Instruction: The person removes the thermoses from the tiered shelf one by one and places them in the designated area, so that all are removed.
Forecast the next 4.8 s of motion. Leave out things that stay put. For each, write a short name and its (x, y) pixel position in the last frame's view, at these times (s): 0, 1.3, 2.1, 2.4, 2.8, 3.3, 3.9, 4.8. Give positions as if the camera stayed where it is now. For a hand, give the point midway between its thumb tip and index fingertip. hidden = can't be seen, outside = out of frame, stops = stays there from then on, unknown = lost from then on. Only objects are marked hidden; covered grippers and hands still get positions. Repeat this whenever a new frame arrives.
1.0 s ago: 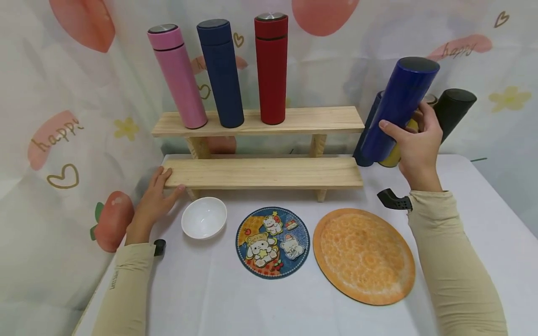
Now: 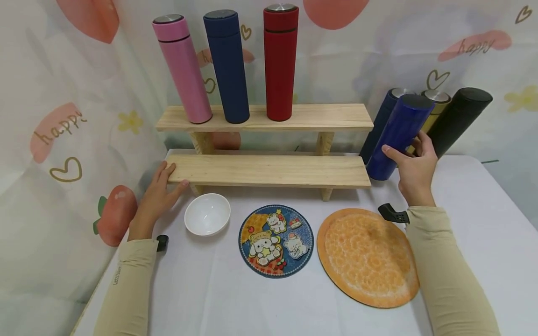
right hand: (408, 136) (404, 144) (415, 142) (431, 130) (422, 112) (370, 101) (326, 92) (294, 69)

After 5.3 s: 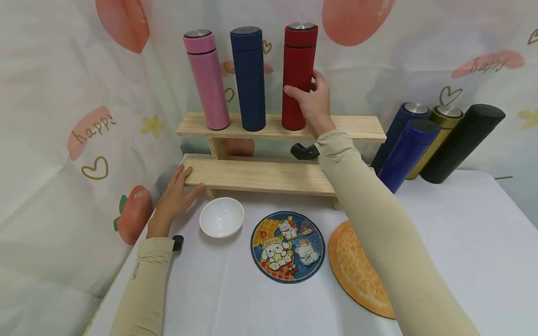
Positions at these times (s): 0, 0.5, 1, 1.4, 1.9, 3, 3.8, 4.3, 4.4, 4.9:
red thermos: (298, 77) (304, 79) (319, 81) (335, 90) (363, 106) (407, 142) (451, 157) (460, 160) (461, 159) (458, 156)
right hand: (304, 76) (311, 78) (325, 81) (340, 91) (363, 108) (406, 140) (444, 154) (454, 157) stops

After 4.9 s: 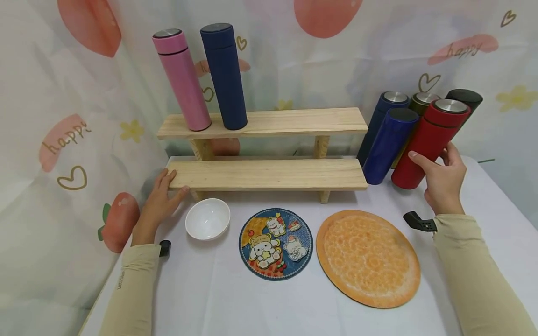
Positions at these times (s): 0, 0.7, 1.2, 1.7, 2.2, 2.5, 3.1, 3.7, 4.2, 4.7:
red thermos: (429, 144) (424, 144) (417, 144) (413, 143) (414, 145) (406, 145) stops
right hand: (431, 142) (426, 144) (422, 145) (419, 146) (418, 156) (431, 152) (440, 142) (406, 144) (375, 147) (352, 144)

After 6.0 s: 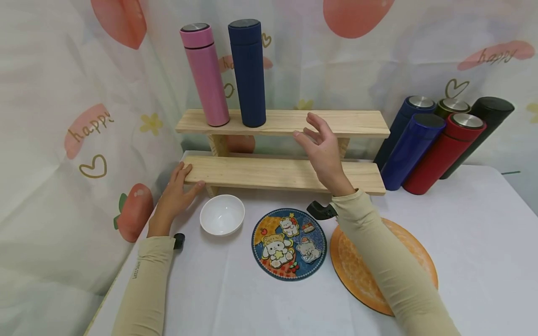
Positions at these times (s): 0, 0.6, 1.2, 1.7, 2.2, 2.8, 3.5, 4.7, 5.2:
matte navy thermos with dark lid: (249, 74) (249, 74) (249, 74) (249, 74) (249, 74) (253, 76) (266, 79) (316, 118) (338, 129)
right hand: (311, 123) (291, 108) (272, 90) (262, 78) (254, 71) (262, 72) (273, 82) (324, 119) (345, 129)

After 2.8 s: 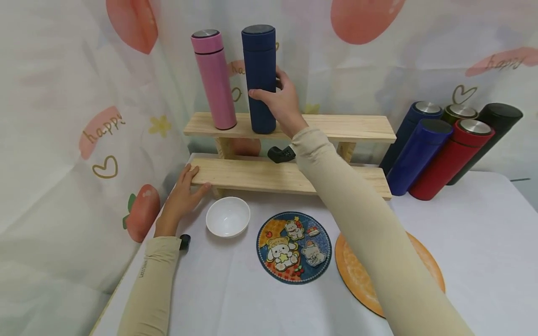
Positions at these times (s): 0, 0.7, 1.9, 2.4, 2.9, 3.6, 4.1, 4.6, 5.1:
matte navy thermos with dark lid: (261, 80) (273, 84) (322, 123) (345, 133) (373, 142) (407, 151) (436, 156) (459, 165) (484, 172)
right hand: (270, 77) (281, 87) (330, 123) (351, 134) (379, 143) (412, 150) (438, 157) (460, 165) (486, 171)

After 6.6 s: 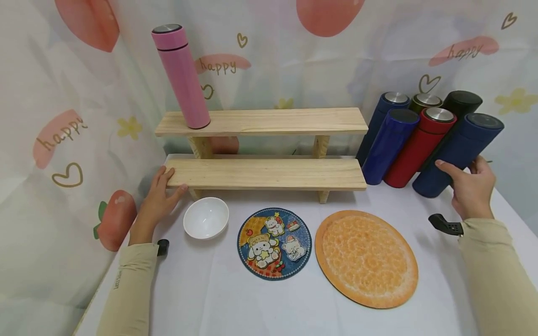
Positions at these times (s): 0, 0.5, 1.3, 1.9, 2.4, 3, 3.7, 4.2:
right hand: (455, 153) (451, 151) (448, 149) (453, 162) (458, 164) (419, 167) (375, 162) (347, 153)

